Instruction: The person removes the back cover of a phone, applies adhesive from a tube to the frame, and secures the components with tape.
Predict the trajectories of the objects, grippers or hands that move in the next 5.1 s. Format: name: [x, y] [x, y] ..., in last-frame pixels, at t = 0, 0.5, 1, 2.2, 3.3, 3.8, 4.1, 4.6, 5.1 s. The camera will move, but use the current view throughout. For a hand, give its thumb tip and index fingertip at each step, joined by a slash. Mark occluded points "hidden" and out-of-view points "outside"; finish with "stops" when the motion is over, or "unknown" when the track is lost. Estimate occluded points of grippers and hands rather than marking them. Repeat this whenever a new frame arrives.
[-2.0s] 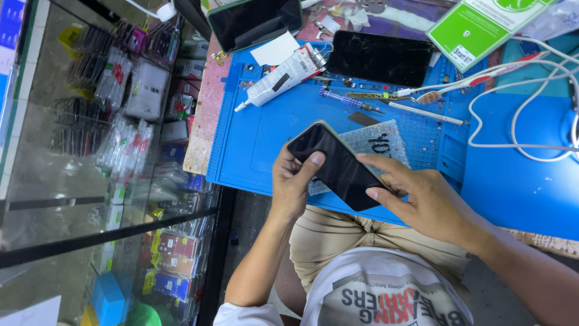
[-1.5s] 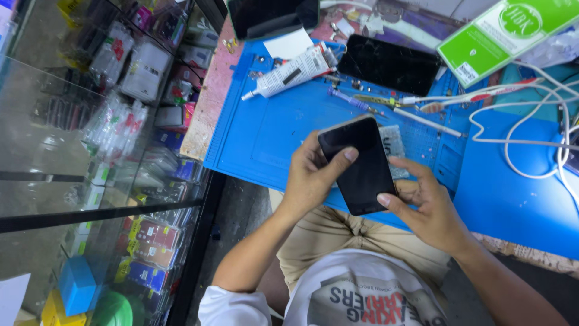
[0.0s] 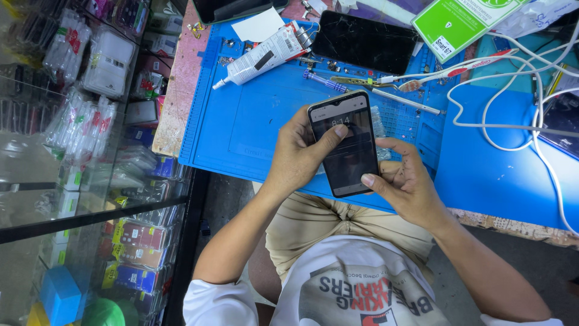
black-screen smartphone with silver back: [345, 145] [345, 148] [345, 149] [346, 160] [356, 144] [353, 135] [365, 128] stops
white adhesive tube: [265, 55] [265, 55] [265, 55] [265, 55] [265, 55] [265, 55] [282, 49] outside outside
left hand: [341, 128]/[340, 112] [339, 127]/[339, 115] [334, 121]/[338, 117] [312, 123]/[327, 114] [343, 137]/[329, 121] [330, 138]/[333, 114] [269, 84]/[264, 45] [322, 31]/outside outside
right hand: [369, 179]/[379, 142] [368, 181]/[369, 148] [370, 182]/[376, 145] [374, 192]/[373, 162] [371, 184]/[378, 154] [416, 176]/[422, 158] [408, 183]/[408, 172] [399, 186]/[398, 177] [403, 182]/[400, 172]

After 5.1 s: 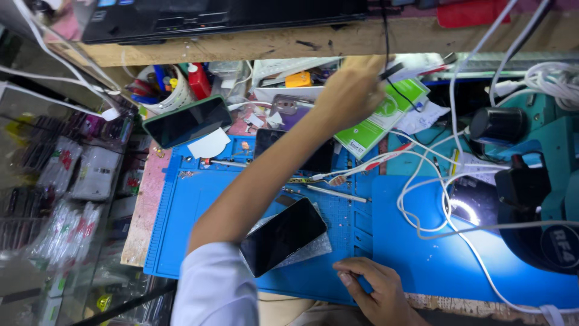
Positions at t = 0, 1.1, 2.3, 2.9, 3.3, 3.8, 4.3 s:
black-screen smartphone with silver back: [281, 236] [281, 236] [281, 236] [281, 236] [281, 236] [258, 248] [260, 241]
left hand: [378, 86]/[378, 71] outside outside outside outside outside outside
right hand: [342, 275]/[339, 265] [339, 250]/[333, 250] [284, 325]/[269, 321] outside outside [253, 300]/[239, 274] outside

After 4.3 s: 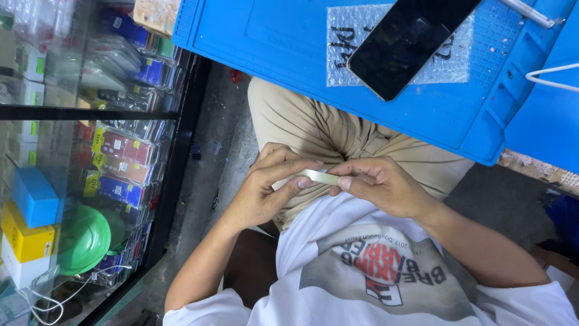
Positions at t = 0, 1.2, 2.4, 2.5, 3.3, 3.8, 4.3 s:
black-screen smartphone with silver back: [414, 36] [414, 36] [424, 29] [425, 32] [402, 49] [401, 60] [420, 72]
roll of clear tape: [317, 178] [316, 155] [337, 103] [339, 107] [352, 134] [347, 162] [379, 154]
left hand: [308, 184]/[317, 165] [333, 186]/[330, 168] [339, 128]/[350, 77] [349, 123]/[354, 82] [355, 138]/[342, 101] [349, 151]/[363, 126] [366, 133]/[389, 127]
right hand: [343, 184]/[327, 178] [348, 168]/[351, 157] [365, 61]/[374, 56] [365, 69]/[377, 64] [356, 110]/[367, 77] [376, 133]/[382, 100] [396, 132]/[408, 95]

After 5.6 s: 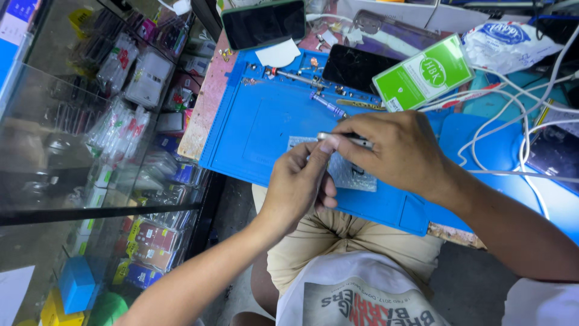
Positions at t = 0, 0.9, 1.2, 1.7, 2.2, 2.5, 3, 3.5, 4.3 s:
black-screen smartphone with silver back: [347, 145] [350, 146] [361, 130] [345, 122] [342, 123] [346, 121] [344, 125] [350, 127] [337, 135]
roll of clear tape: hidden [331, 172] [334, 152] [315, 157] [310, 159] [312, 164] [312, 165] [316, 172] [311, 176]
flat dark metal blade: [354, 118] [354, 118] [359, 124] [419, 110] [344, 130] [360, 124] [374, 120] [340, 135] [333, 121]
left hand: [326, 145]/[334, 161] [328, 173]/[332, 142] [334, 148]/[336, 117] [322, 126]/[325, 95] [317, 129]/[323, 97] [321, 133]/[327, 98] [322, 135]/[326, 100] [324, 140]/[332, 105] [312, 164]/[314, 113]
right hand: [334, 143]/[337, 130] [424, 126]/[426, 116] [372, 142]/[370, 125] [416, 118]/[419, 119] [361, 145]/[358, 129] [370, 135]/[373, 127] [387, 124]/[383, 107] [347, 146]/[348, 134] [322, 131]/[329, 113]

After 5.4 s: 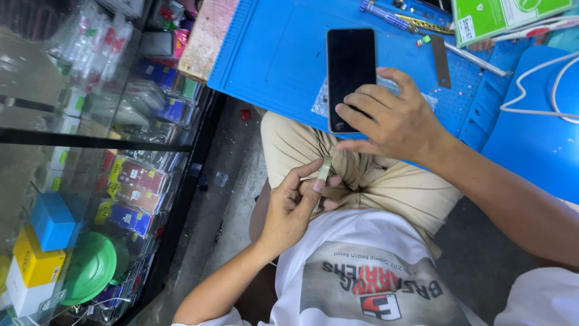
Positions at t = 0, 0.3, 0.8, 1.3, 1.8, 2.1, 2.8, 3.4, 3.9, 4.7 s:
black-screen smartphone with silver back: [352, 81] [346, 73] [346, 73] [346, 73] [346, 73] [346, 73] [347, 84] [363, 84] [372, 81] [388, 81]
roll of clear tape: [322, 179] [340, 171] [354, 173] [348, 169] [364, 165] [362, 170] [346, 162] [361, 157] [370, 155] [378, 141]
left hand: [317, 185]/[322, 162] [346, 192]/[342, 166] [357, 189]/[356, 167] [359, 190]/[355, 169] [357, 195]/[342, 155] [366, 181]/[352, 172] [344, 174]/[338, 151] [350, 169]/[355, 128] [363, 162]/[363, 118] [378, 126]/[387, 113]
right hand: [340, 137]/[347, 110] [356, 184]/[358, 155] [371, 157]/[374, 147] [367, 180]/[367, 167] [383, 146]/[385, 136] [371, 122]/[373, 113] [364, 149]/[358, 116] [374, 128]/[380, 115] [383, 123]/[389, 109] [401, 107]/[407, 94]

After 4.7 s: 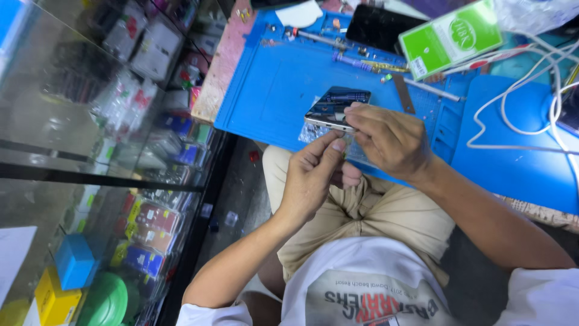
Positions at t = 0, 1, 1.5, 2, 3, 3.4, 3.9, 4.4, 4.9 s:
black-screen smartphone with silver back: [337, 109] [355, 89] [357, 94] [362, 96] [405, 136] [355, 136] [328, 117] [340, 115] [340, 115]
roll of clear tape: [342, 158] [350, 141] [355, 130] [352, 133] [330, 198] [303, 215] [303, 200] [318, 195] [318, 196]
flat dark metal blade: [404, 94] [398, 94] [395, 93] [377, 110] [420, 84] stops
left hand: [338, 145]/[349, 136] [359, 107]/[347, 95] [351, 105]/[360, 58] [358, 107]/[367, 56] [325, 173]/[339, 149] [296, 214]/[314, 194] [297, 206]/[303, 183] [317, 207]/[317, 180] [328, 218]/[327, 190]
right hand: [355, 129]/[354, 118] [372, 92]/[381, 80] [398, 98]/[413, 90] [393, 120]/[398, 113] [454, 144]/[452, 127] [398, 113]/[380, 110] [363, 164]/[358, 126] [336, 199]/[340, 173] [335, 206]/[337, 196]

